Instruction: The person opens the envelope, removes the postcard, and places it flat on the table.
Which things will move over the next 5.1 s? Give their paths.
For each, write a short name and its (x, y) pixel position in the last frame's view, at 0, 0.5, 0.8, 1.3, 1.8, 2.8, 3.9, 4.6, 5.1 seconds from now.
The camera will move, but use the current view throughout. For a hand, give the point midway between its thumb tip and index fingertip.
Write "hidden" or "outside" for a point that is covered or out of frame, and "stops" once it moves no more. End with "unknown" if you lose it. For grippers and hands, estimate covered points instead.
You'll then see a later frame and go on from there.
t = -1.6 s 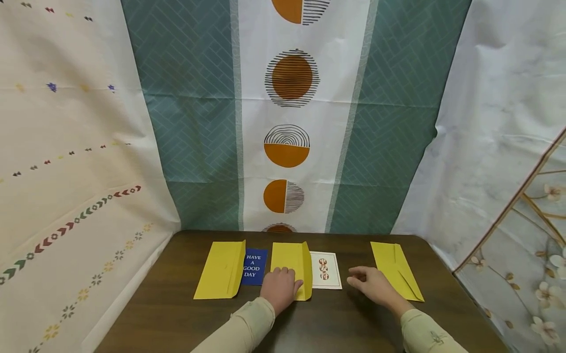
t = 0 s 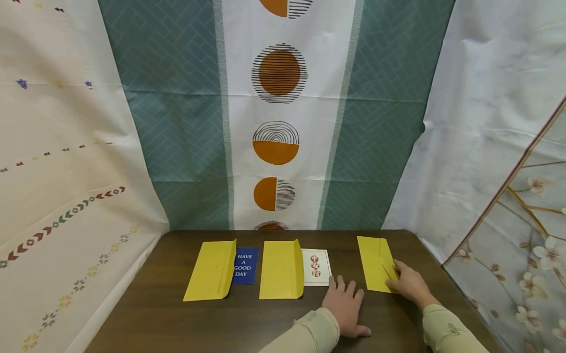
yellow envelope: (378, 263) (362, 266) (356, 266) (354, 266) (355, 267) (356, 266) (355, 266) (355, 266) (351, 264)
right hand: (390, 271) (375, 274) (367, 274) (365, 274) (382, 271) (379, 275) (376, 266) (374, 266) (369, 269)

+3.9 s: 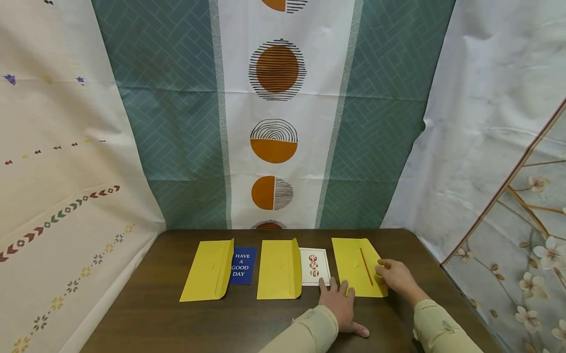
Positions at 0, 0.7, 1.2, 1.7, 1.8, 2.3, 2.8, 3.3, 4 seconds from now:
orange postcard: (366, 267) (366, 264) (364, 261) (368, 263) (369, 263) (379, 263) (387, 265) (387, 264) hidden
right hand: (375, 265) (373, 266) (368, 268) (371, 267) (368, 270) (386, 272) (395, 273) (395, 273) unknown

